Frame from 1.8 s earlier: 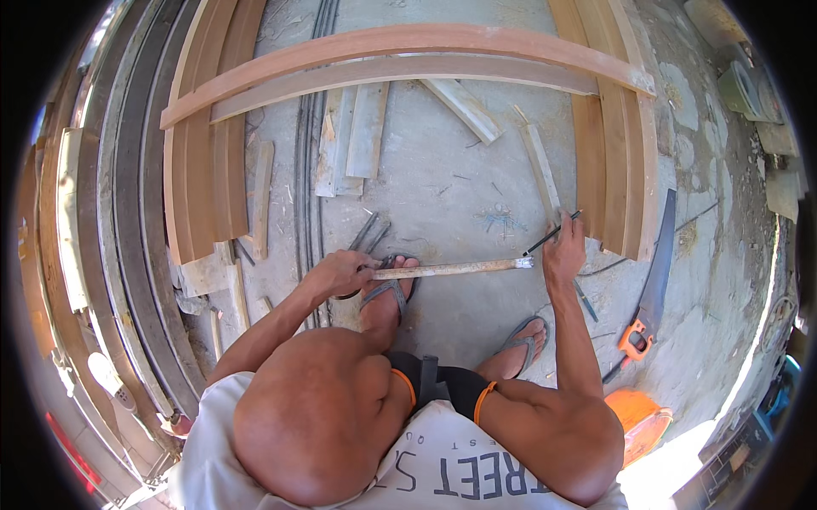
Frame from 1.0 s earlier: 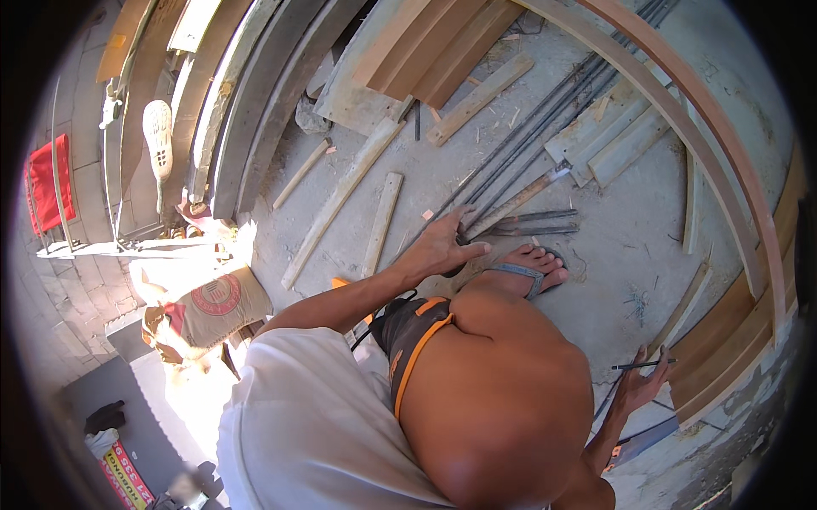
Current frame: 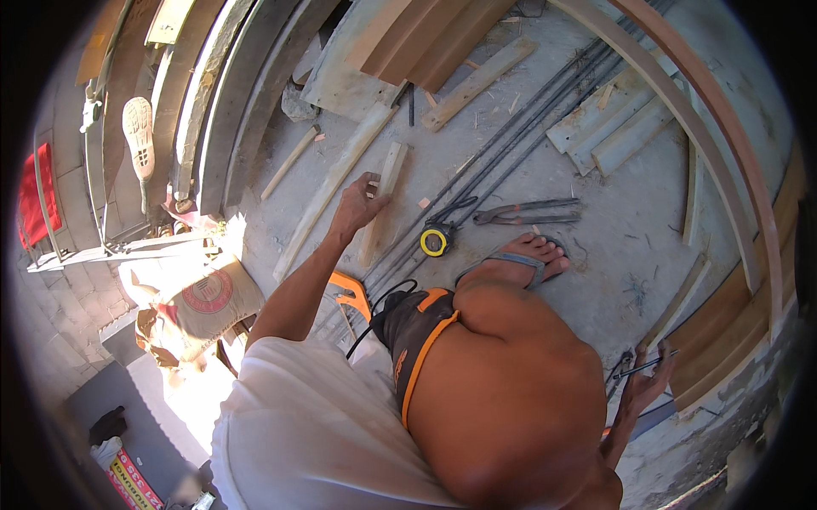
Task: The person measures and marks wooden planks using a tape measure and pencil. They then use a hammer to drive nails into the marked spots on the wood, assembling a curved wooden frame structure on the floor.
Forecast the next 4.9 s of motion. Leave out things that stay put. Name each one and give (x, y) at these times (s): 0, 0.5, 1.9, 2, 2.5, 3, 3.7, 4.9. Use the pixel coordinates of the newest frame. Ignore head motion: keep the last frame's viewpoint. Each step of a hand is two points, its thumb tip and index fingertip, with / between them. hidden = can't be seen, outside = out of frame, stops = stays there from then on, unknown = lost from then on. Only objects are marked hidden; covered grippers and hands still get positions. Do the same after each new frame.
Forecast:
black pencil: (651, 362) (635, 353) (617, 360) (618, 359) (611, 347) (608, 398) (599, 414) (593, 397)
short white wooden strip: (383, 203) (615, 207) (682, 302) (683, 302) (685, 317) (684, 372) (712, 397) (722, 403)
left hand: (392, 199)/(376, 184) (618, 156)/(620, 174) (670, 249)/(654, 249) (667, 254)/(655, 253) (659, 265)/(655, 254) (669, 320)/(676, 294) (703, 358)/(705, 338) (719, 357)/(719, 343)
right hand: (645, 351)/(664, 342) (638, 327)/(642, 314) (617, 335)/(621, 307) (617, 334)/(625, 308) (612, 329)/(628, 313) (612, 387)/(615, 374) (602, 399)/(609, 386) (594, 386)/(600, 375)

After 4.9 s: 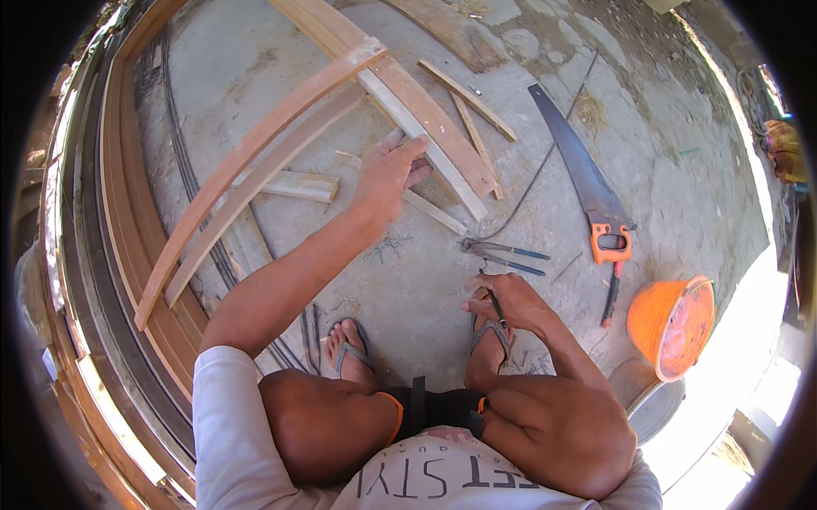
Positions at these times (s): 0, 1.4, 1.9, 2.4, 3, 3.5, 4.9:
black pencil: (494, 301) (475, 274) (455, 272) (460, 263) (425, 250) (446, 249) (498, 275)
short white wooden strip: (425, 143) (358, 251) (342, 268) (353, 259) (341, 271) (355, 268) (348, 268)
left hand: (423, 136)/(424, 130) (356, 236)/(352, 240) (354, 256)/(352, 259) (374, 252)/(369, 257) (343, 269)/(350, 279) (312, 357)/(300, 353) (345, 402)/(325, 399)
right hand: (465, 308)/(473, 289) (438, 268)/(425, 266) (426, 271)/(423, 267) (433, 262)/(433, 256) (395, 251)/(397, 241) (421, 246)/(423, 237) (470, 265)/(475, 251)

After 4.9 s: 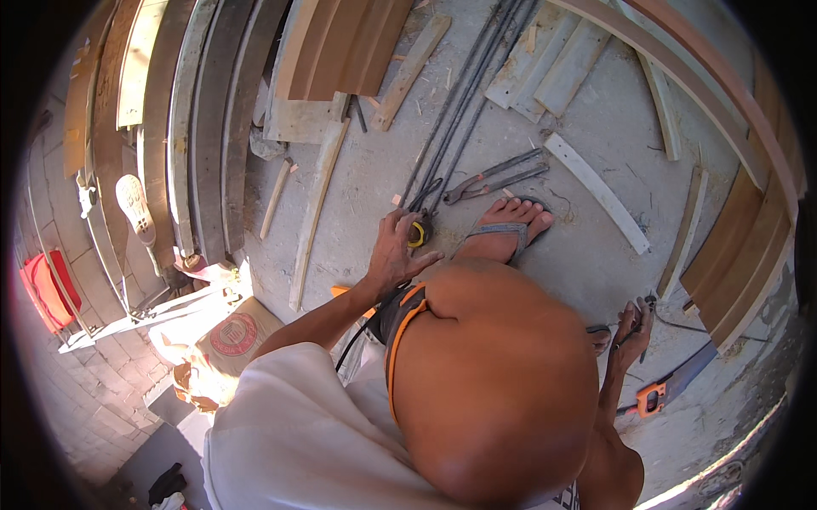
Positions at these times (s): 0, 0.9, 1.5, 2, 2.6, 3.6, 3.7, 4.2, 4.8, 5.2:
yellow and black tape measure: (415, 233) (565, 240) (531, 136) (526, 135) stops
black pencil: (629, 333) (604, 289) (631, 255) (631, 255) (643, 250) (655, 230) (650, 230) (633, 225) stops
short white wooden strip: (600, 191) (600, 191) (600, 191) (600, 191) (583, 173) (590, 180) (590, 179) (580, 171) stops
left hand: (432, 245)/(418, 220) (567, 249)/(574, 229) (529, 141)/(523, 129) (527, 139)/(522, 129) (526, 141)/(522, 134) stops
right hand: (632, 306)/(639, 299) (587, 267)/(589, 266) (635, 255)/(639, 249) (634, 249)/(636, 249) (631, 215)/(624, 207) (635, 210)/(632, 205) (630, 210)/(627, 204) (608, 209)/(608, 203) stops

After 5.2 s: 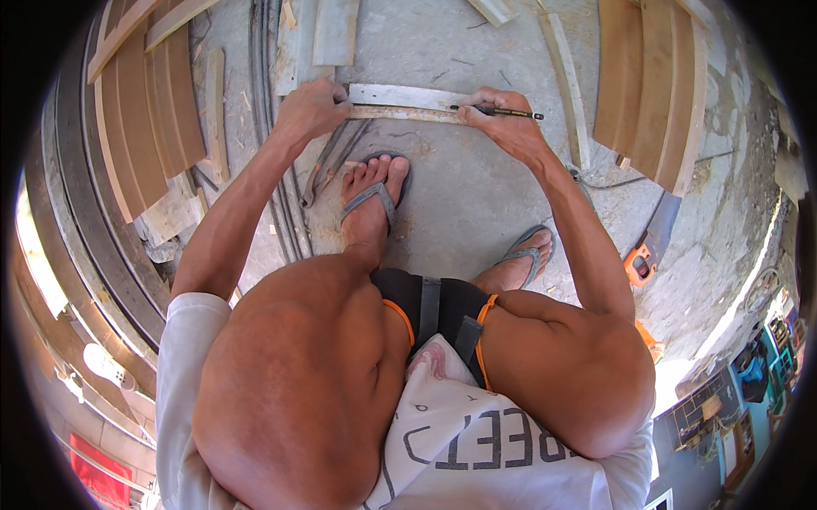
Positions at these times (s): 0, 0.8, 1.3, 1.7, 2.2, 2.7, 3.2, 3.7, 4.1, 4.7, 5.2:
black pencil: (500, 111) (549, 96) (535, 117) (508, 117) (501, 113) (500, 111) (504, 106) (492, 154) (489, 165) (531, 152) (548, 167)
short white wooden strip: (411, 97) (433, 95) (425, 99) (417, 94) (413, 93) (412, 93) (414, 93) (412, 113) (412, 118) (421, 116) (437, 121)
left hand: (344, 106)/(342, 104) (344, 97)/(341, 86) (346, 99)/(345, 88) (348, 90)/(350, 86) (344, 90)/(350, 85) (346, 91)/(350, 86) (348, 90)/(349, 85) (343, 109)/(340, 102) (344, 117)/(340, 107) (344, 105)/(344, 99) (345, 104)/(342, 97)
right hand: (465, 109)/(465, 107) (515, 83)/(514, 82) (504, 104)/(504, 101) (472, 107)/(473, 103) (462, 108)/(465, 106) (463, 107)/(464, 105) (470, 100)/(467, 96) (478, 144)/(478, 128) (476, 151)/(477, 139) (502, 132)/(498, 123) (526, 144)/(519, 134)

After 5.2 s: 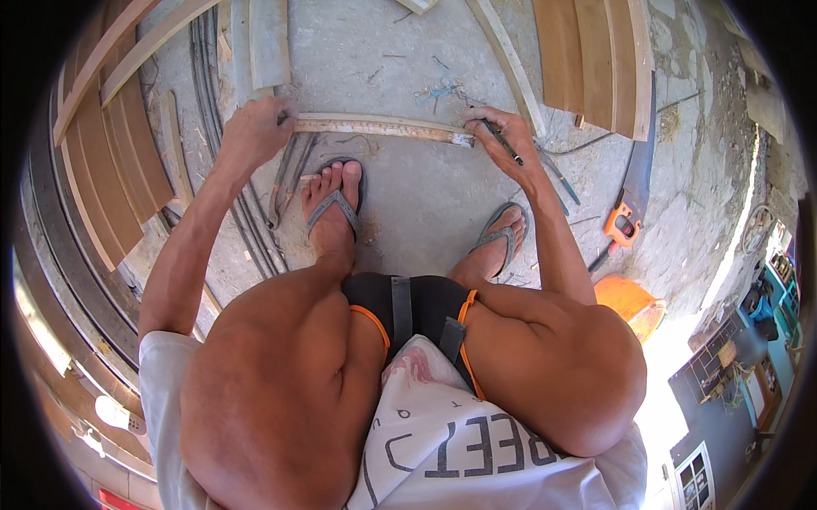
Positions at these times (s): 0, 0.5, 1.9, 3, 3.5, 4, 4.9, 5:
yellow and black tape measure: (283, 120) (286, 122) (293, 111) (292, 112) (297, 113) (298, 117) (303, 115) (304, 114)
black pencil: (502, 142) (471, 141) (445, 127) (447, 122) (452, 126) (445, 143) (456, 133) (466, 136)
short white wooden strip: (380, 120) (373, 116) (351, 109) (351, 110) (358, 112) (355, 113) (358, 113) (362, 112)
right hand: (474, 123)/(465, 115) (452, 130)/(447, 115) (405, 125)/(406, 124) (407, 121)/(406, 121) (407, 123)/(411, 122) (409, 136)/(406, 130) (414, 127)/(412, 120) (416, 126)/(414, 118)

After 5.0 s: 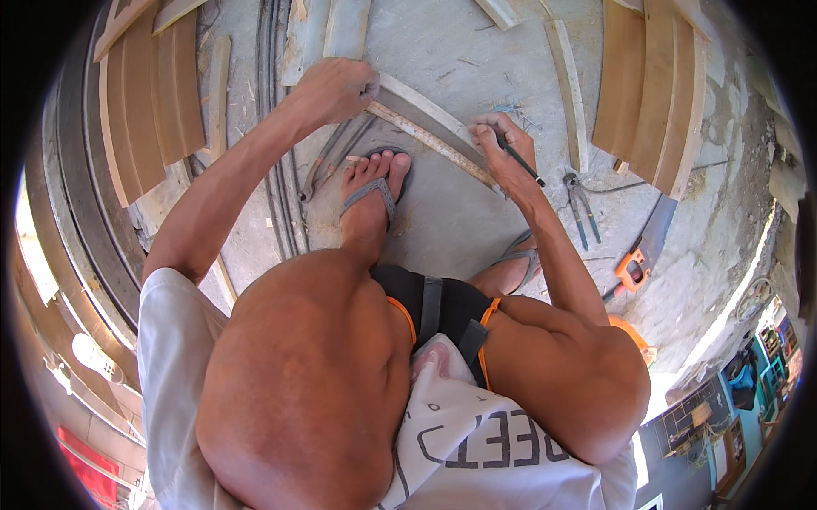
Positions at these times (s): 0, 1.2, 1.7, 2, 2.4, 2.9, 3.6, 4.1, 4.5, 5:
yellow and black tape measure: (365, 96) (343, 132) (347, 132) (352, 142) (317, 204) (278, 315) (213, 280) (264, 185) (305, 174) (289, 135)
black pencil: (517, 157) (583, 125) (577, 133) (520, 202) (587, 209) (611, 159) (616, 165) (618, 229) (601, 246) (537, 369)
short white wooden strip: (425, 108) (575, 74) (584, 79) (585, 90) stops
left hand: (364, 94)/(362, 91) (348, 137)/(346, 129) (352, 134)/(351, 127) (358, 145)/(354, 141) (328, 204)/(325, 202) (272, 291)/(265, 294) (210, 257)/(206, 258) (280, 163)/(282, 164) (326, 153)/(331, 158) (323, 140)/(319, 148)
right hand: (473, 136)/(471, 127) (588, 107)/(590, 102) (584, 112)/(591, 112) (511, 167)/(512, 169) (564, 166)/(556, 170) (573, 133)/(579, 131) (578, 131)/(588, 131) (593, 197)/(601, 195) (586, 219)/(597, 200) (533, 364)/(531, 364)

